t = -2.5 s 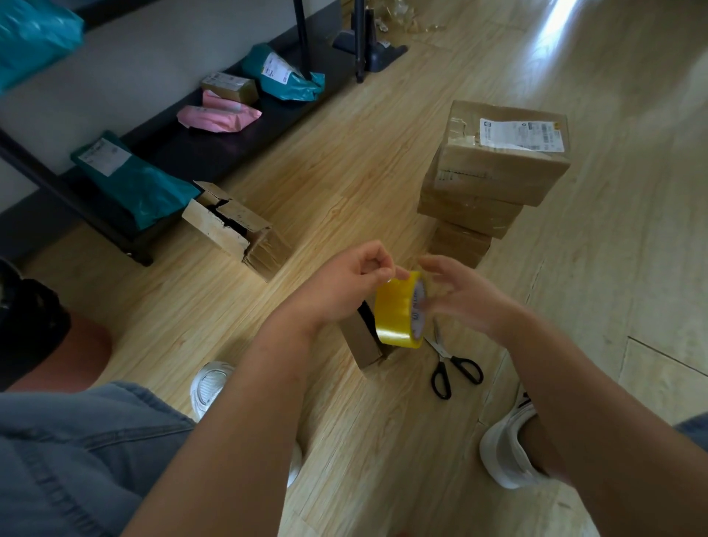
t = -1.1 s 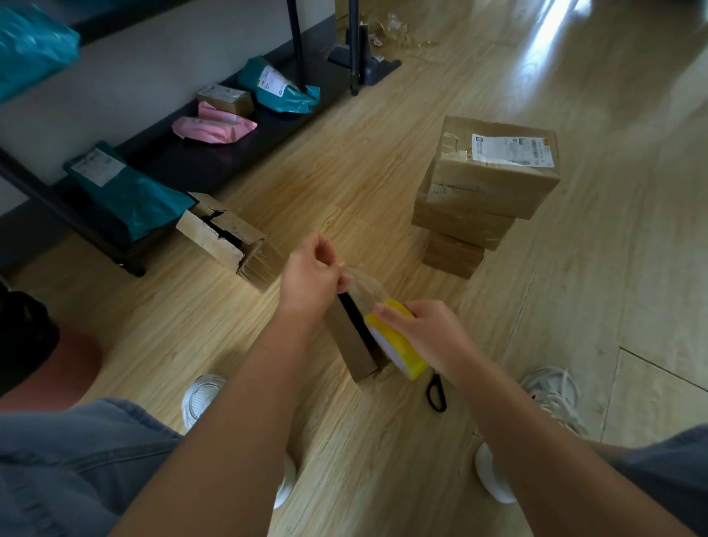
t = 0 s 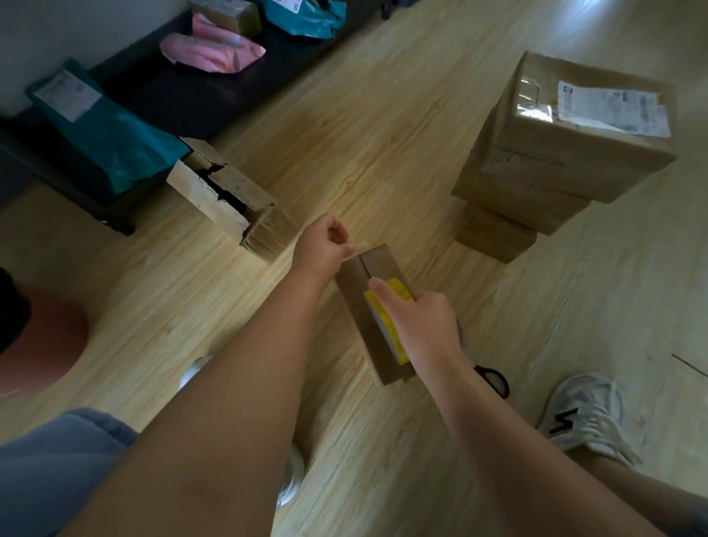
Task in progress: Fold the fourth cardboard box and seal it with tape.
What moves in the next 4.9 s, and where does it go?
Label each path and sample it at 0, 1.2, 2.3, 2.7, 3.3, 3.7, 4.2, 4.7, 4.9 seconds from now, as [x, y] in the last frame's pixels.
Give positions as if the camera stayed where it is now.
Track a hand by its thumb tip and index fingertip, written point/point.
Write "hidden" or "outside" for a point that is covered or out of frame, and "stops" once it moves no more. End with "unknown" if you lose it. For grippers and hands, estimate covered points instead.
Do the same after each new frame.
yellow tape roll: [389, 321] [396, 317] [419, 352] [437, 373] [442, 379] [473, 406] [465, 401] [457, 399] [454, 396]
small brown cardboard box: [375, 314] [384, 331] [389, 330] [395, 328] [388, 324] [397, 325] [399, 325] [394, 323] [393, 325]
left hand: [353, 248]/[347, 240] [357, 267]/[358, 260] [366, 265]/[372, 268] [362, 268]/[367, 273] [383, 334]/[364, 277] [392, 336]/[363, 276] [394, 337]/[364, 279] [413, 342]/[397, 299] [412, 343]/[395, 301]
right hand: [374, 275]/[388, 319] [387, 285]/[395, 326] [404, 305]/[419, 353] [420, 330]/[445, 380] [416, 332]/[455, 372] [451, 358]/[485, 403] [456, 361]/[481, 392] [452, 363]/[466, 391] [450, 362]/[466, 392]

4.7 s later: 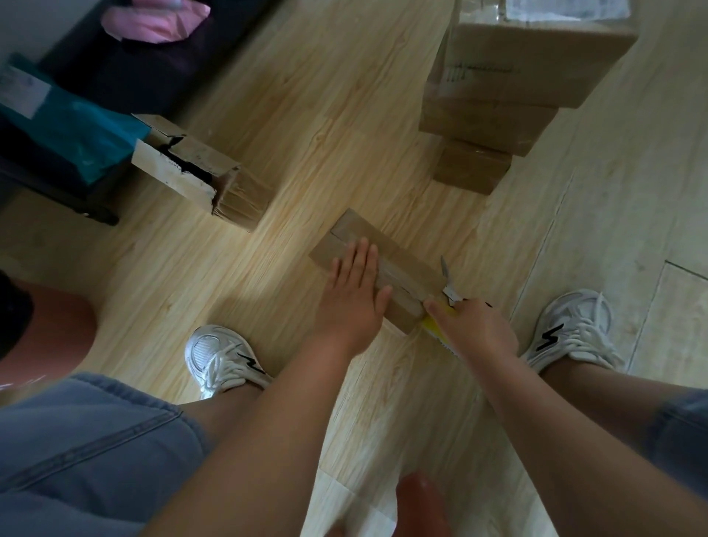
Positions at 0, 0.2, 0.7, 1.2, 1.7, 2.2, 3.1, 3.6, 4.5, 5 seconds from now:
yellow tape roll: [440, 330] [438, 328] [442, 326] [439, 328] [443, 328] [426, 322] [368, 225] [322, 216] [398, 242] [407, 269]
small brown cardboard box: [377, 270] [376, 272] [370, 272] [370, 267] [365, 268] [347, 260] [356, 261] [344, 258] [341, 238] [343, 239]
left hand: [387, 281]/[369, 242] [388, 283]/[368, 246] [400, 311]/[401, 273] [385, 276]/[365, 237] [427, 310]/[380, 258] [398, 307]/[360, 249] [331, 251]/[319, 223] [299, 228]/[297, 209] [300, 226]/[293, 207] [297, 225]/[289, 212]
right hand: [430, 296]/[450, 323] [429, 296]/[450, 323] [428, 299]/[454, 326] [430, 297]/[450, 323] [426, 293]/[449, 328] [408, 327]/[438, 331] [358, 194]/[398, 222] [298, 182]/[340, 209] [366, 188]/[402, 227] [369, 222]/[424, 243]

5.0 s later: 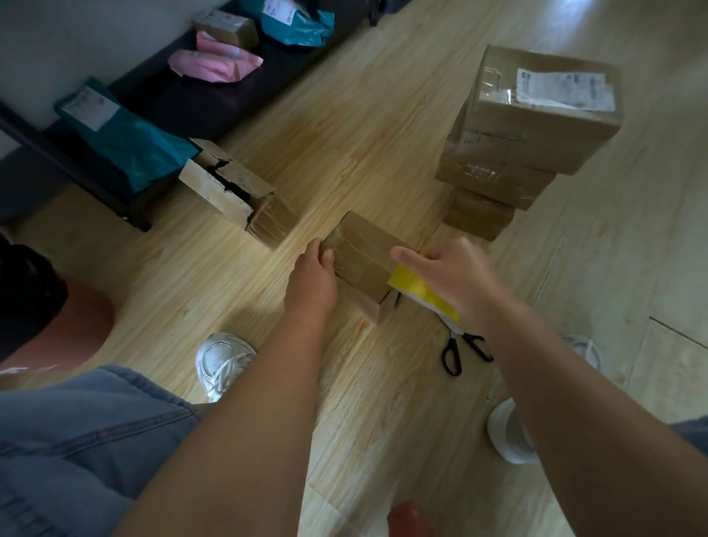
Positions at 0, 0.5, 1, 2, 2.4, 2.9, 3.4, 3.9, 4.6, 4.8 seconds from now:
yellow tape roll: [425, 292] [433, 288] [433, 293] [441, 318] [433, 326] [425, 321] [425, 319] [424, 297] [412, 239] [411, 233]
small brown cardboard box: [364, 264] [367, 261] [365, 258] [371, 260] [372, 260] [368, 260] [369, 257] [368, 254] [360, 243] [360, 240]
left hand: [326, 247]/[319, 235] [370, 278]/[325, 234] [394, 305]/[332, 238] [386, 310]/[357, 237] [388, 312]/[357, 238] [384, 252]/[359, 218] [391, 253]/[357, 216] [383, 288]/[343, 218] [365, 243]/[318, 204] [364, 239]/[316, 203]
right hand: [395, 248]/[442, 271] [413, 248]/[424, 268] [400, 260]/[408, 274] [410, 287]/[406, 290] [407, 293]/[406, 297] [395, 288]/[404, 297] [404, 284]/[425, 297] [424, 290]/[426, 297] [416, 226]/[416, 241] [415, 216]/[411, 222]

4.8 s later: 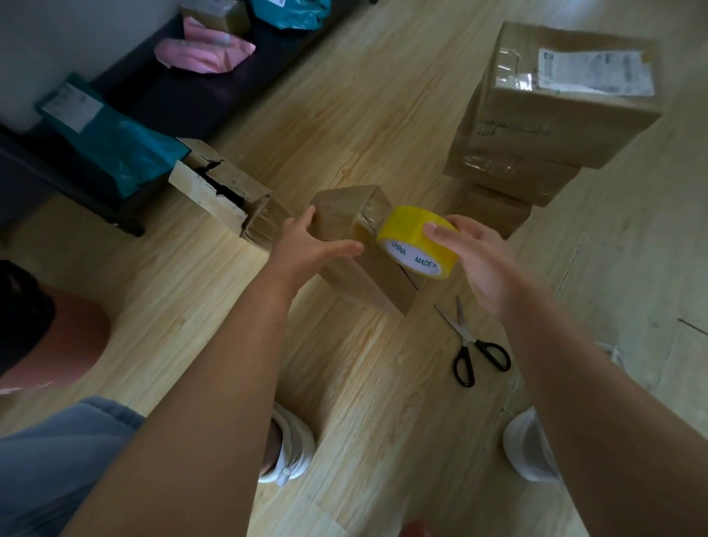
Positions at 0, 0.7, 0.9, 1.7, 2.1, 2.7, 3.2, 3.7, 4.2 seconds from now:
yellow tape roll: [418, 241] [450, 272] [452, 273] [498, 256] [456, 260] [369, 263] [365, 274] [444, 312] [473, 331]
small brown cardboard box: [362, 247] [374, 254] [376, 256] [408, 243] [424, 294] [389, 304] [387, 305] [385, 294] [397, 295]
left hand: [366, 249]/[313, 206] [404, 270]/[346, 213] [406, 269]/[349, 212] [435, 245]/[369, 173] [389, 273]/[367, 243] [332, 284]/[331, 259] [365, 306]/[341, 260] [367, 301]/[336, 254] [369, 301]/[340, 253]
right hand: [422, 224]/[417, 228] [469, 282]/[438, 281] [461, 292]/[427, 293] [474, 269]/[448, 271] [475, 298]/[471, 306] [430, 287]/[439, 285] [348, 276]/[364, 276] [405, 280]/[457, 293] [455, 305]/[485, 331]

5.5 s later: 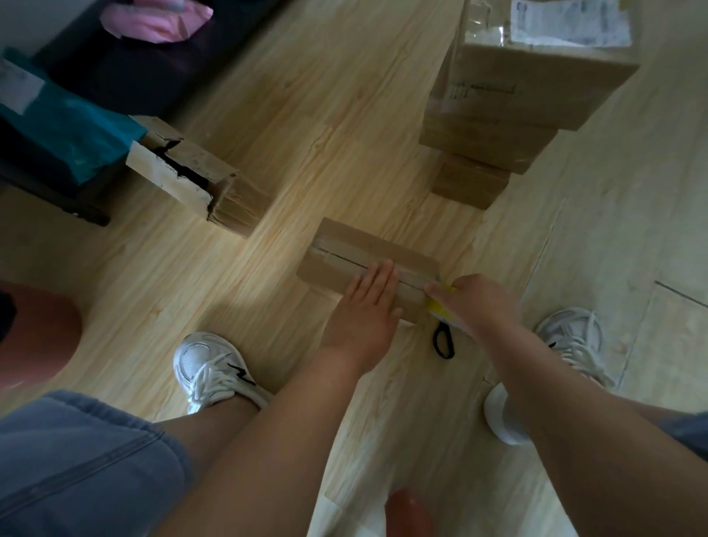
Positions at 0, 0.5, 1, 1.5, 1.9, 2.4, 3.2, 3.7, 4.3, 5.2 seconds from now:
yellow tape roll: [445, 307] [450, 313] [445, 293] [454, 224] [401, 226] [345, 225] [347, 238] stops
small brown cardboard box: [368, 269] [368, 269] [350, 261] [397, 264] [388, 275] [370, 272] [375, 268] stops
left hand: [396, 300]/[392, 261] [393, 304]/[405, 253] [391, 311]/[403, 228] [412, 296]/[370, 205] [398, 279]/[351, 199] [361, 270]/[348, 237] [361, 276]/[353, 247] [360, 277]/[353, 248] stops
right hand: [426, 282]/[450, 302] [427, 282]/[456, 307] [442, 265]/[471, 290] [472, 180]/[463, 186] [399, 186]/[399, 190] [413, 249]/[417, 239] [408, 254]/[394, 240] [415, 258]/[405, 225] [423, 284]/[386, 246] [414, 252]/[402, 188]

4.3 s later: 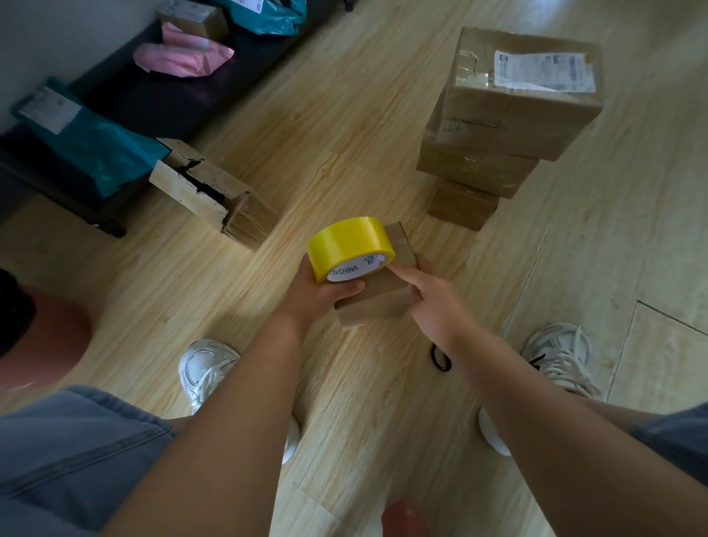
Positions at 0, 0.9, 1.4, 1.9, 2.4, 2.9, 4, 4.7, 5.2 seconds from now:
yellow tape roll: [351, 250] [351, 249] [350, 251] [419, 227] [448, 244] [433, 268] [417, 272] [408, 262] [408, 262]
small brown cardboard box: [376, 280] [377, 280] [375, 280] [374, 273] [374, 270] [375, 271] [363, 265] [339, 279] [340, 280]
left hand: [362, 285]/[355, 258] [358, 287]/[351, 259] [363, 312]/[342, 255] [359, 312]/[335, 236] [357, 314]/[337, 236] [357, 313]/[341, 233] [408, 247]/[389, 216] [365, 254]/[339, 233] [367, 259]/[338, 239]
right hand: [419, 292]/[386, 257] [412, 261]/[401, 205] [372, 257]/[356, 226] [443, 233]/[430, 218] [472, 245]/[452, 232] [427, 282]/[433, 251] [414, 280]/[416, 243] [440, 288]/[449, 262] [445, 344]/[468, 333]

